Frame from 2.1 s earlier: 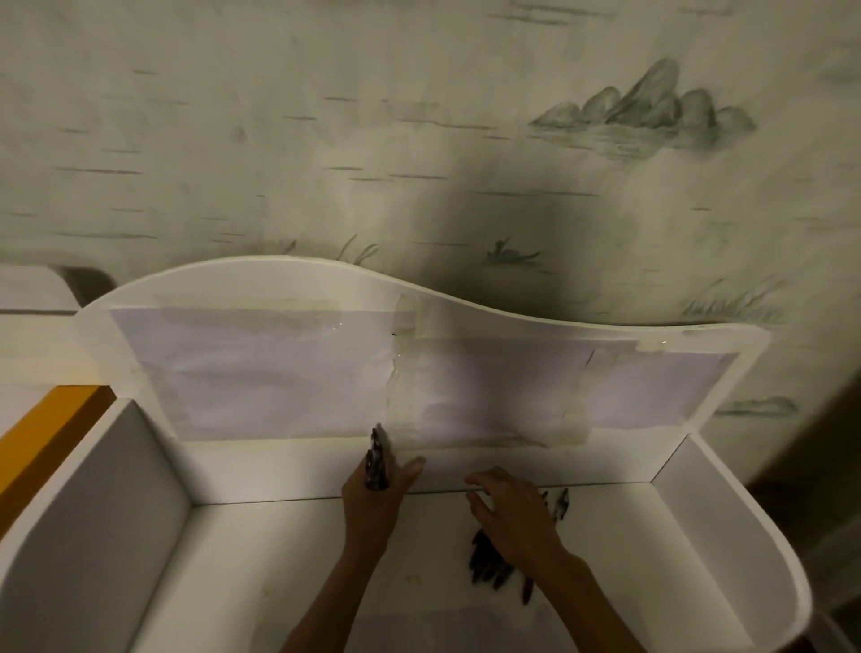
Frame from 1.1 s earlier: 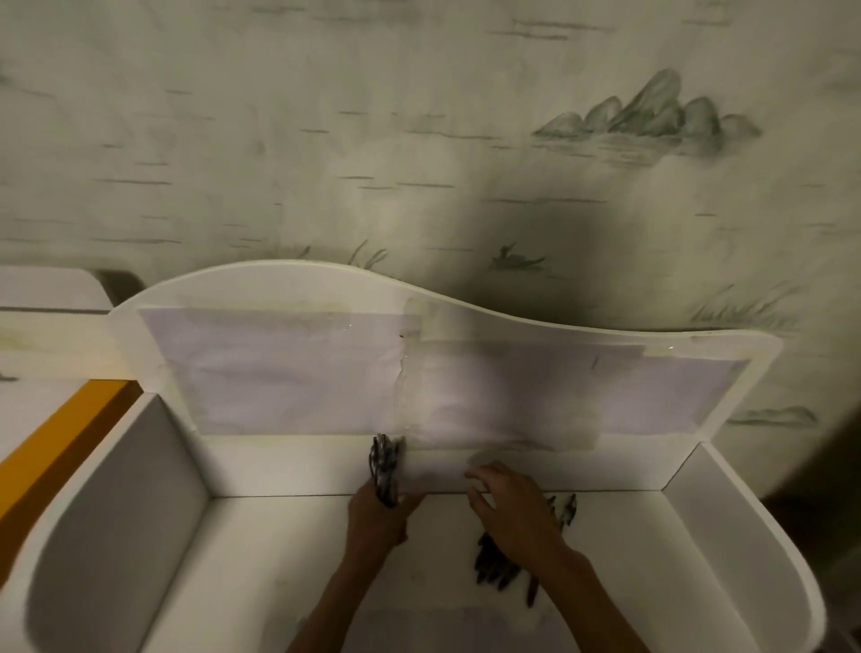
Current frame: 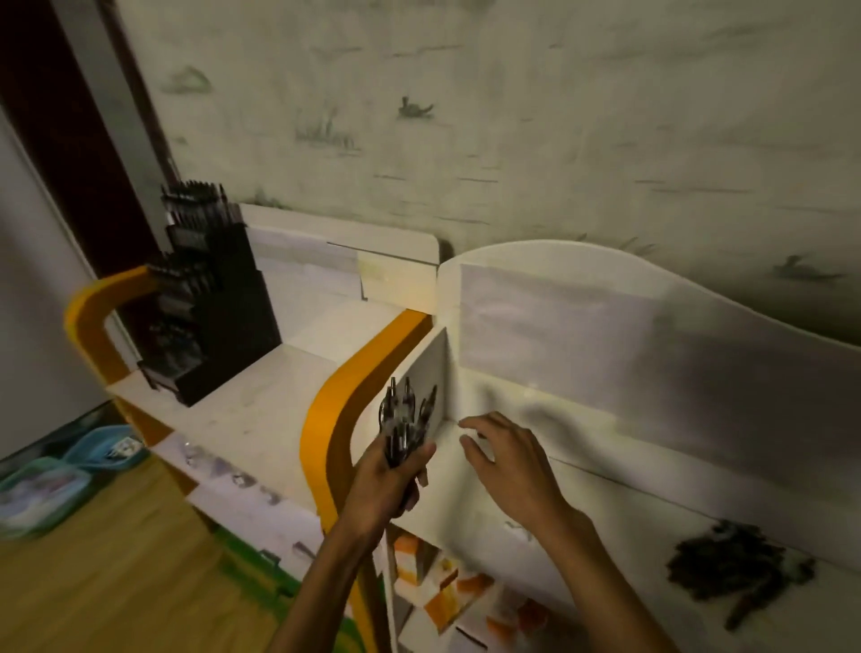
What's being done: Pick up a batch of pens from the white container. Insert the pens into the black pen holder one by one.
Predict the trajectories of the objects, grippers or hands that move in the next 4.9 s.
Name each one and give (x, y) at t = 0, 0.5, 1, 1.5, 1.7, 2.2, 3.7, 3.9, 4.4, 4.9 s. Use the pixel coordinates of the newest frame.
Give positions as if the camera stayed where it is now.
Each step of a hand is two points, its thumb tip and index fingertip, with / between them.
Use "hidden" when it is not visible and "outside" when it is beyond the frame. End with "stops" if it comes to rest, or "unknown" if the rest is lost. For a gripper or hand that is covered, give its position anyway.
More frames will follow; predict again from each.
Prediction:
bunch of black pens: (404, 423) (160, 439) (19, 434) (16, 352) (37, 333) (88, 312) (125, 296) stops
black gel pen: hidden hidden hidden hidden hidden hidden (160, 319) (159, 322) (167, 333) (165, 338)
left hand: (431, 441)/(424, 449) (187, 461)/(178, 470) (42, 444)/(46, 454) (36, 364)/(31, 373) (55, 341)/(49, 349) (98, 323)/(105, 323) (122, 307)/(130, 316) (122, 304)/(131, 311) (127, 308)/(133, 311) (125, 310)/(129, 313)
right hand: (462, 435)/(457, 420) (241, 445)/(246, 428) (125, 431)/(136, 417) (111, 367)/(117, 361) (113, 346)/(119, 339) (129, 314)/(132, 312) (155, 320)/(163, 321) (154, 320)/(163, 321) (162, 333)/(169, 335) (164, 334)/(171, 336)

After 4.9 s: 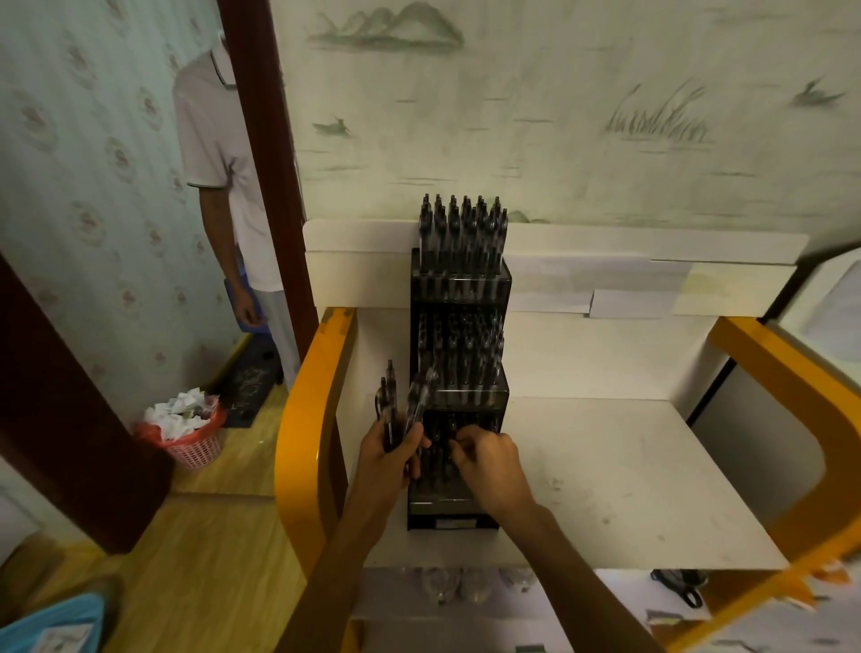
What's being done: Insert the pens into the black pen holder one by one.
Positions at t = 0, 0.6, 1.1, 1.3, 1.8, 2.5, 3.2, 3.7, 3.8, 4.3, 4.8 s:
bunch of black pens: (400, 407) (399, 412) (413, 414) (422, 419) (423, 413) (401, 401) (416, 404) (431, 414) (433, 415) (402, 405) (404, 404)
black gel pen: hidden hidden (442, 404) (453, 409) (475, 414) (469, 433) (465, 450) hidden hidden hidden hidden
black gel pen: hidden hidden hidden hidden hidden hidden hidden (457, 408) (460, 408) (493, 425) (482, 434)
left hand: (415, 426)/(420, 427) (417, 430)/(421, 430) (430, 430)/(432, 425) (440, 433)/(445, 430) (436, 419)/(442, 422) (409, 423)/(423, 427) (416, 424)/(430, 427) (439, 421)/(450, 420) (445, 421)/(456, 420) (412, 412)/(421, 412) (416, 414)/(424, 404)
right hand: (454, 439)/(453, 438) (452, 446)/(452, 442) (466, 421)/(461, 419) (472, 402)/(463, 392) (493, 392)/(487, 384) (470, 428)/(471, 416) (464, 447)/(463, 451) (465, 400)/(463, 393) (468, 397)/(466, 394) (501, 403)/(499, 398) (487, 425)/(481, 419)

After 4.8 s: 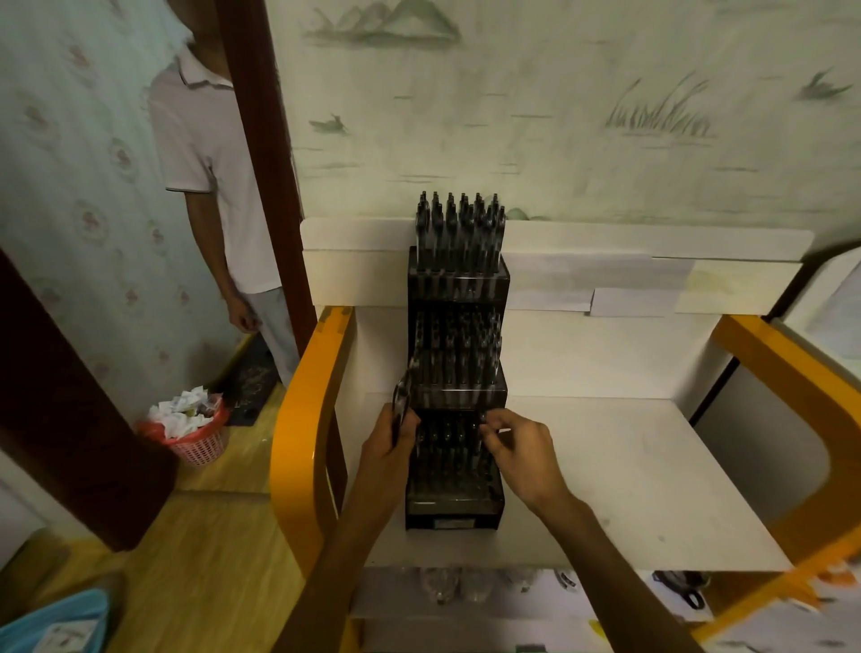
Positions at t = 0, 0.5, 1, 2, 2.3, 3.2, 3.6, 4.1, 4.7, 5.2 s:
bunch of black pens: (401, 404) (425, 404) (441, 419) (404, 412) (405, 413) hidden hidden hidden hidden hidden
black gel pen: hidden hidden (460, 400) (495, 433) (491, 444) hidden hidden hidden hidden hidden
black gel pen: hidden hidden hidden hidden hidden (429, 417) (421, 421) (432, 433) (420, 441) (418, 458)
left hand: (413, 414)/(421, 403) (427, 422)/(433, 429) (450, 427)/(458, 431) (411, 420)/(416, 436) (412, 421)/(418, 434) (429, 429)/(431, 434) (426, 432)/(428, 438) (409, 429)/(410, 410) (400, 427)/(402, 404) (399, 427)/(401, 404)
right hand: (485, 424)/(479, 419) (486, 441)/(480, 434) (477, 392)/(470, 386) (498, 422)/(494, 420) (492, 439)/(490, 445) (459, 408)/(457, 402) (440, 405)/(437, 400) (441, 414)/(441, 402) (423, 430)/(420, 421) (421, 453)/(418, 449)

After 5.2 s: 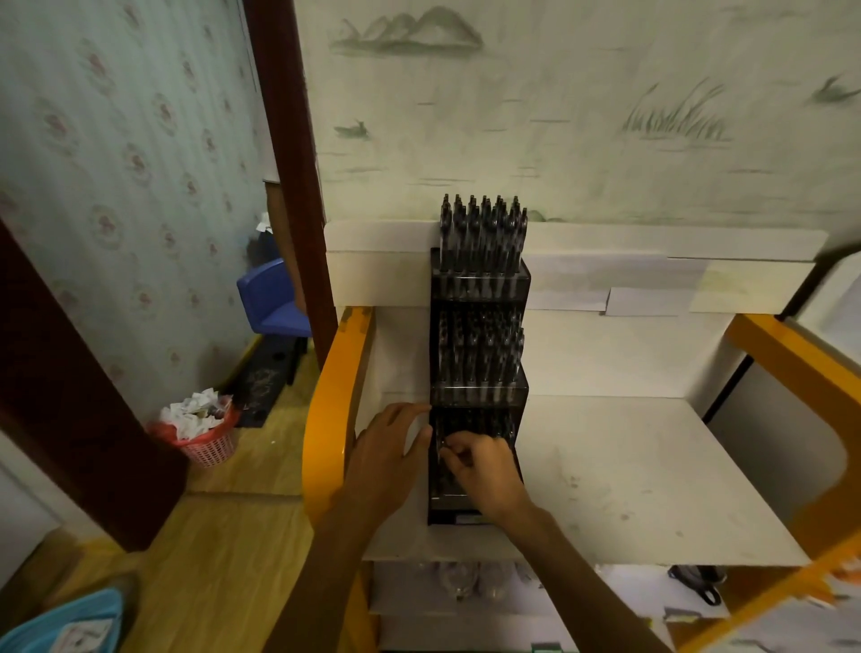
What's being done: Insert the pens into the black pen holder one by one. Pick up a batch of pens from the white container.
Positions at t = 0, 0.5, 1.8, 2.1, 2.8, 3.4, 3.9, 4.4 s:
left hand: (425, 423)/(425, 400) (446, 421)/(448, 403) outside outside outside outside outside outside
right hand: (445, 448)/(441, 445) (460, 450)/(456, 447) outside outside outside outside outside outside

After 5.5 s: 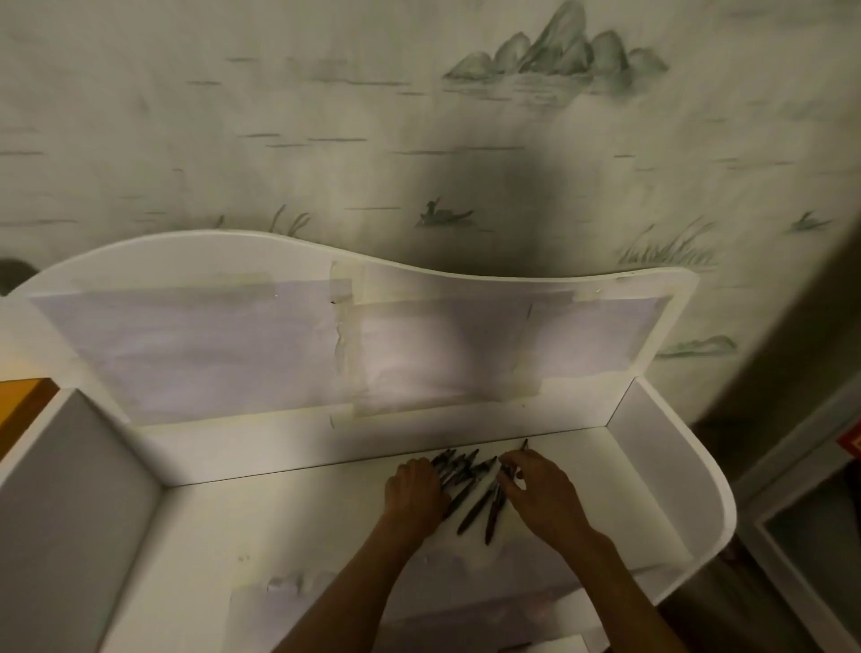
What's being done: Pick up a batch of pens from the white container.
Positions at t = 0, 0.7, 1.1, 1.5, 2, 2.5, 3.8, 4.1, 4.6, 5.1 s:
bunch of black pens: (456, 474) (420, 461) (425, 468) (412, 469) (360, 442) (348, 433) (341, 449) (340, 445) (285, 443) (26, 567)
left hand: (439, 487)/(427, 472) (414, 482)/(396, 467) (425, 483)/(408, 481) (411, 492)/(405, 493) (387, 452)/(377, 459) (371, 442)/(368, 451) (352, 460)/(357, 473) (363, 446)/(356, 453) (306, 452)/(313, 464) (49, 579)/(98, 585)
right hand: (500, 469)/(498, 459) (490, 469)/(488, 455) (491, 470)/(488, 461) (476, 463)/(474, 450) (444, 457)/(442, 450) (448, 457)/(444, 449) (437, 455)/(435, 446) (428, 453)/(425, 444) (372, 458)/(367, 447) (154, 533)/(154, 508)

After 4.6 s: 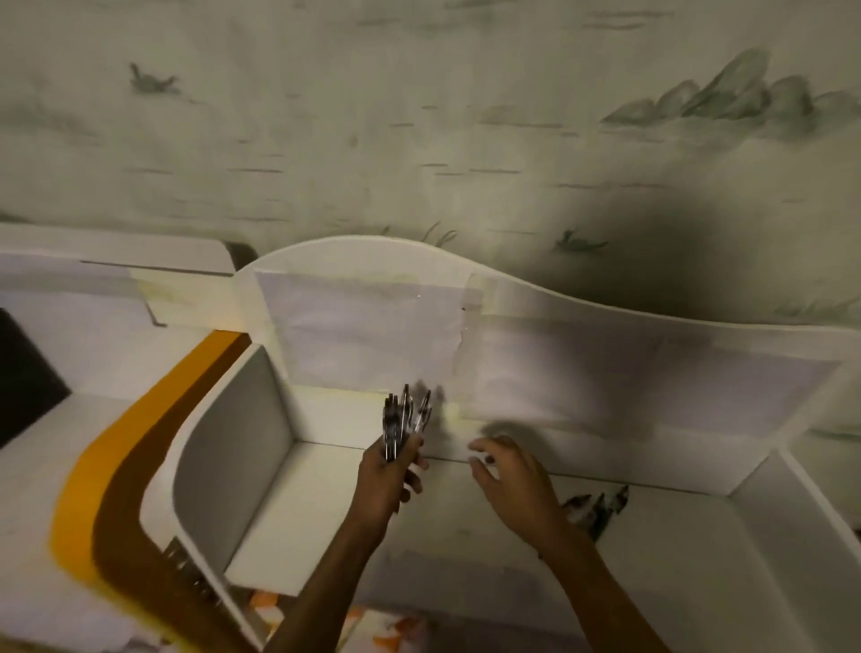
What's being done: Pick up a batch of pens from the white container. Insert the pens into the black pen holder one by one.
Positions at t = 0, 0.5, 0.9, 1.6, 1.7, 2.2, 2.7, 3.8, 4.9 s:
bunch of black pens: (401, 423) (225, 461) outside outside outside outside outside outside outside
black gel pen: hidden (261, 442) outside outside outside outside outside outside outside
left hand: (417, 434)/(420, 447) (242, 471)/(264, 489) outside outside outside outside outside outside outside
right hand: (472, 455)/(468, 445) (304, 462)/(305, 444) (7, 532)/(22, 505) outside outside outside outside outside outside

